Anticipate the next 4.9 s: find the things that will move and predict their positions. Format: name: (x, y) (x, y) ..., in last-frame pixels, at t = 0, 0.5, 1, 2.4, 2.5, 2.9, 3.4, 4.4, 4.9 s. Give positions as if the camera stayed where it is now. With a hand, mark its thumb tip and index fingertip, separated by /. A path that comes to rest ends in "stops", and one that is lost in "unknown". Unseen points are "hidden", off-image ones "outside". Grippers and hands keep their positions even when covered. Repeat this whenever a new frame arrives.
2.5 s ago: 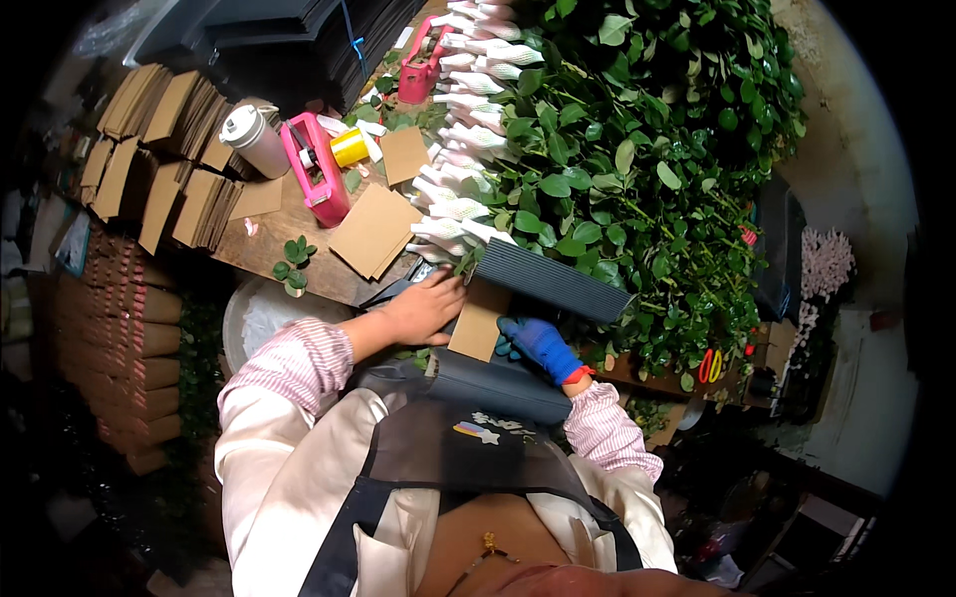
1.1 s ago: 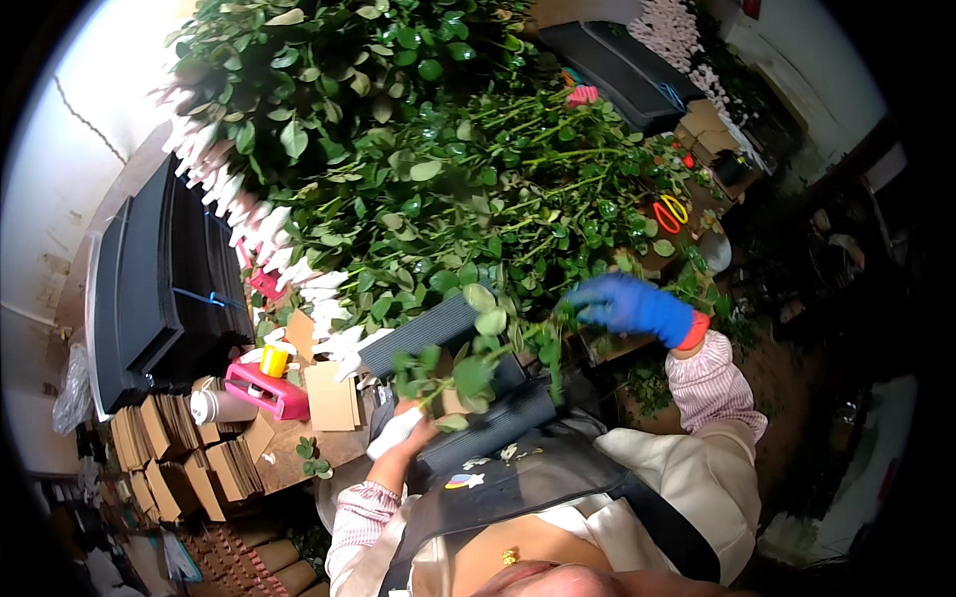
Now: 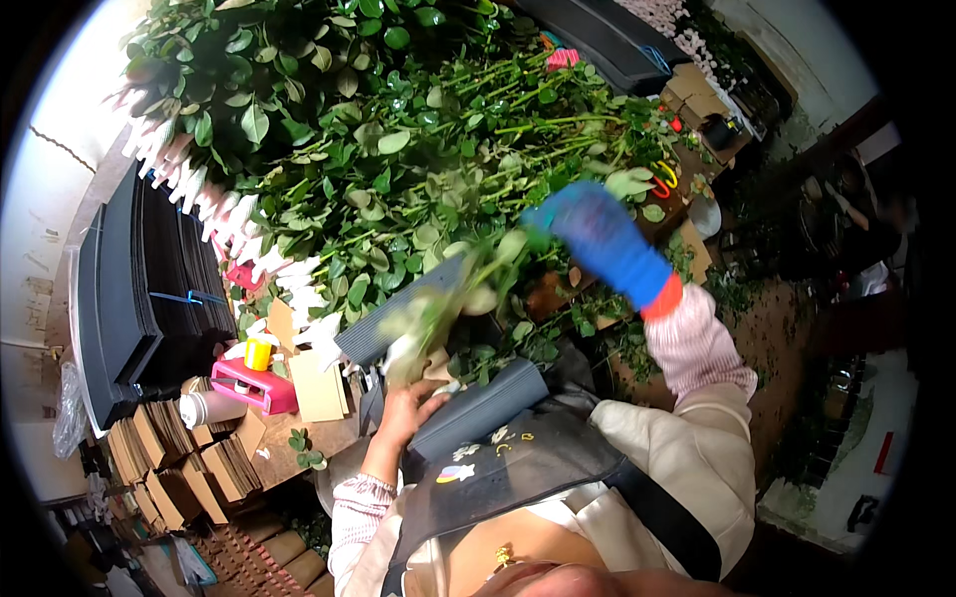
leafy long-stemmed rose: (475, 279) (480, 333) (501, 331) stops
leafy long-stemmed rose: hidden hidden hidden hidden hidden hidden hidden (422, 226) (426, 167)
left hand: (446, 400)/(443, 384) (445, 402)/(427, 369) (447, 397)/(433, 372) (448, 404)/(433, 378) (450, 404)/(436, 379) (446, 394)/(435, 380) (443, 381)/(438, 376) (444, 382)/(431, 362) (436, 371)/(431, 361)
right hand: (574, 217)/(538, 204) (589, 284)/(558, 272) (557, 306)/(534, 281) (492, 257)/(502, 257) (489, 242)/(497, 235) (518, 245)/(532, 238) (474, 198)/(458, 193) (492, 233)/(486, 219) (499, 159)/(476, 148)

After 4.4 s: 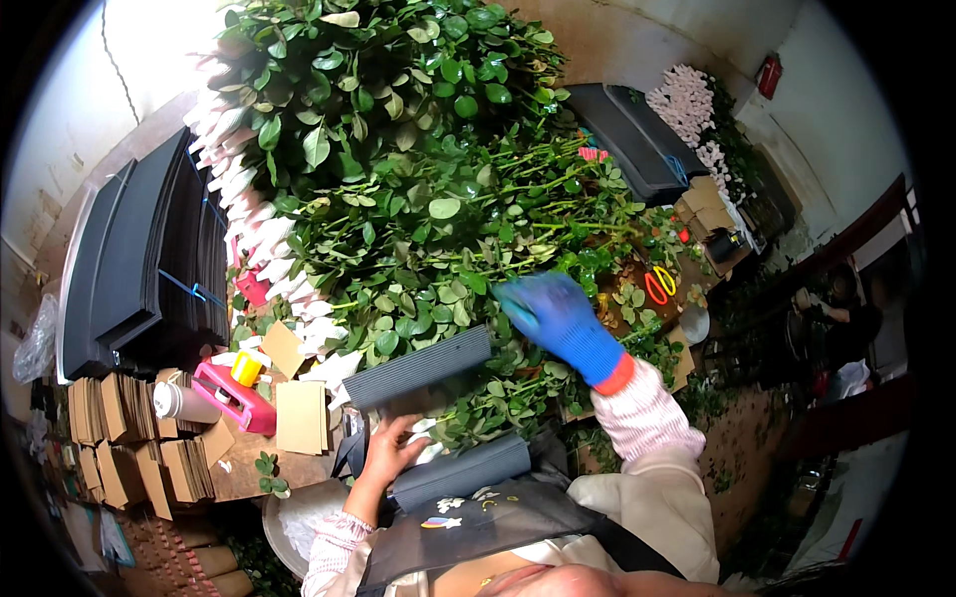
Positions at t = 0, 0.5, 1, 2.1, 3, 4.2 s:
leafy long-stemmed rose: (448, 291) (467, 238) (505, 391) (495, 397) hidden hidden
leafy long-stemmed rose: hidden hidden hidden (413, 239) (477, 393) hidden
white mesh bud sleeves: hidden hidden hidden hidden (426, 415) (380, 422)
left hand: (428, 441)/(420, 420) (423, 429)/(420, 419) (426, 427)/(410, 406) (423, 426)/(414, 410) (426, 429)/(413, 403) (384, 417)/(374, 414)
right hand: (510, 312)/(507, 298) (531, 245)/(514, 230) (553, 371)/(541, 365) (479, 232)/(464, 214) (519, 389)/(505, 365) (454, 400)/(445, 379)

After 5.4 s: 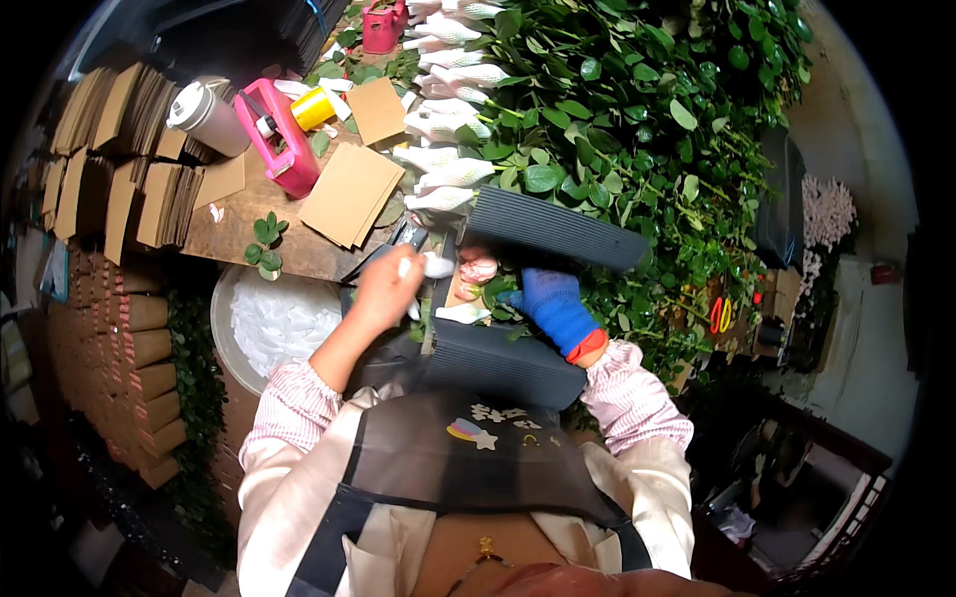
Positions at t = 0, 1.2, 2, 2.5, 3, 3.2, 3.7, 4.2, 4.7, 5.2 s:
left hand: (421, 266)/(416, 272) (418, 313)/(403, 285) (463, 315)/(460, 255) (466, 302)/(459, 267) (468, 286)/(459, 257) (470, 288)/(457, 252) (477, 276)/(461, 260) (480, 271)/(466, 254) (477, 270)/(477, 241) (472, 270)/(462, 240)
right hand: (498, 298)/(521, 265) (485, 322)/(487, 321) (483, 310)/(490, 300) (484, 297)/(490, 281) (493, 277)/(500, 266) (489, 283)/(500, 276) (506, 257)/(508, 243) (483, 253)/(479, 233) (488, 264)/(492, 263) (509, 293)/(506, 259)

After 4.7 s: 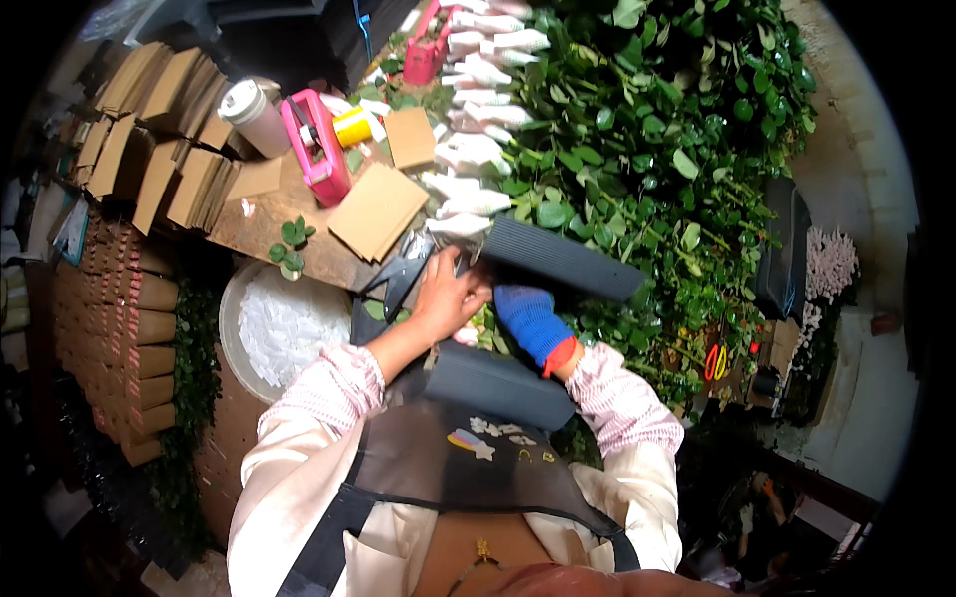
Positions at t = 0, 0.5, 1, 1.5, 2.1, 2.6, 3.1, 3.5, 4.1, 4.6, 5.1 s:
black corrugated sheet: hidden outside outside outside (279, 31) (608, 209) (564, 236) (563, 243) (572, 226) (582, 233) (575, 229)
left hand: (485, 297)/(488, 271) (480, 297)/(473, 268) (308, 18)/outside outside (253, 23)/outside (454, 306)/(440, 296) (454, 313)/(434, 307) (495, 336)/(517, 294) (490, 327)/(503, 300) stops
right hand: (496, 295)/(500, 294) (513, 320)/(513, 288) (493, 392)/(497, 337) (513, 338)/(514, 288) (536, 347)/(531, 274) (572, 344)/(571, 343) (506, 354)/(493, 335) (514, 355)/(508, 336) (418, 293)/(402, 260) (385, 239)/(385, 228) (376, 236)/(359, 212)

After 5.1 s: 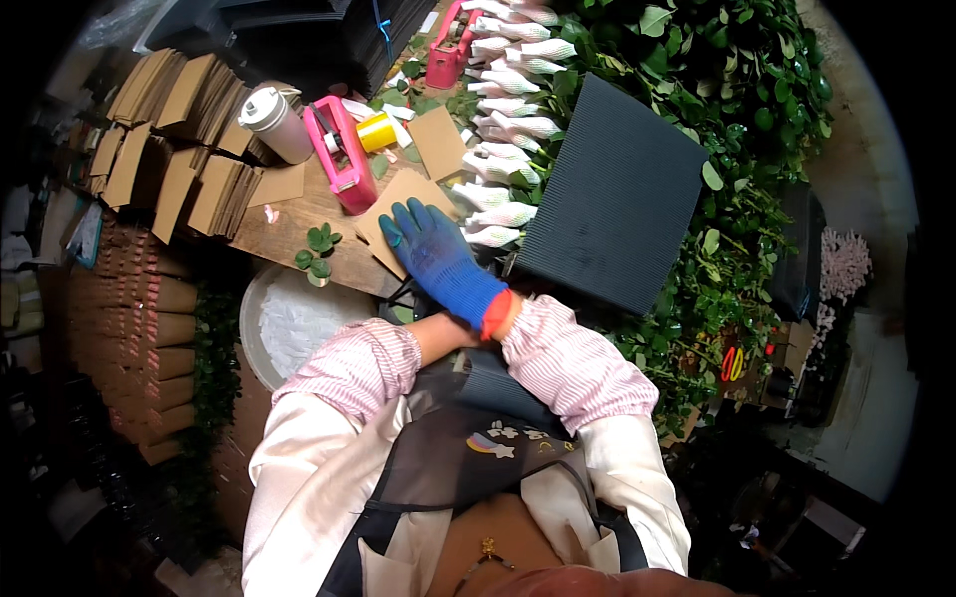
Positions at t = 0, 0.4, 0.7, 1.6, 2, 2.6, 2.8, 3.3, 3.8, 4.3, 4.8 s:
small brown cardboard piece: (406, 221) (412, 265) (526, 325) (565, 319) stops
leafy long-stemmed rose: hidden hidden hidden hidden (757, 296) (706, 390) (700, 411) stops
leafy long-stemmed rose: hidden hidden hidden hidden hidden hidden hidden (679, 275) (670, 266) (585, 345) (600, 350)
left hand: (510, 333)/(524, 309) (510, 337)/(527, 312) (524, 340)/(539, 315) (503, 325)/(508, 317) (498, 323)/(503, 314) (497, 349)/(505, 285) (491, 339)/(505, 319) (494, 350)/(500, 329) (491, 348)/(494, 329) (496, 350)/(513, 289) (490, 348)/(509, 319)
right hand: (407, 243)/(389, 218) (405, 285)/(386, 265) (536, 333)/(533, 315) (658, 284)/(665, 263) (690, 273)/(697, 260) (651, 392)/(652, 380) (657, 368)/(664, 348) (688, 305)/(694, 296) (668, 294)/(674, 280) (602, 360)/(595, 350) (649, 256)/(651, 247)

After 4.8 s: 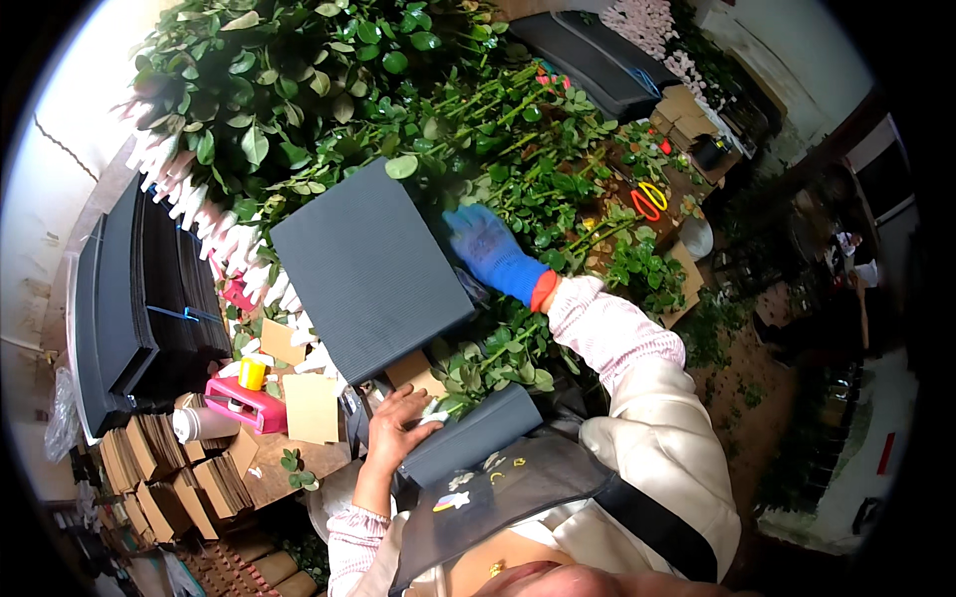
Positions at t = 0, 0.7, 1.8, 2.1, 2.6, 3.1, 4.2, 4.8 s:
leafy long-stemmed rose: hidden (468, 172) (498, 335) (506, 349) (506, 349) hidden hidden hidden
leafy long-stemmed rose: hidden hidden hidden (487, 249) (518, 186) (470, 343) (491, 350) hidden
leafy long-stemmed rose: hidden hidden hidden hidden hidden hidden (516, 128) (450, 352)
left hand: (439, 427)/(428, 398) (439, 425)/(427, 400) (425, 415)/(391, 380) (419, 414)/(400, 389) (408, 396)/(404, 386) (406, 399)/(385, 377) (418, 399)/(396, 379) (424, 393)/(390, 368)
right hand: (462, 247)/(458, 238) (529, 155)/(525, 136) (569, 303)/(555, 304) (533, 275)/(516, 262) (594, 192)/(582, 177) (522, 311)/(501, 305) (605, 183)/(600, 166) (449, 377)/(445, 353)

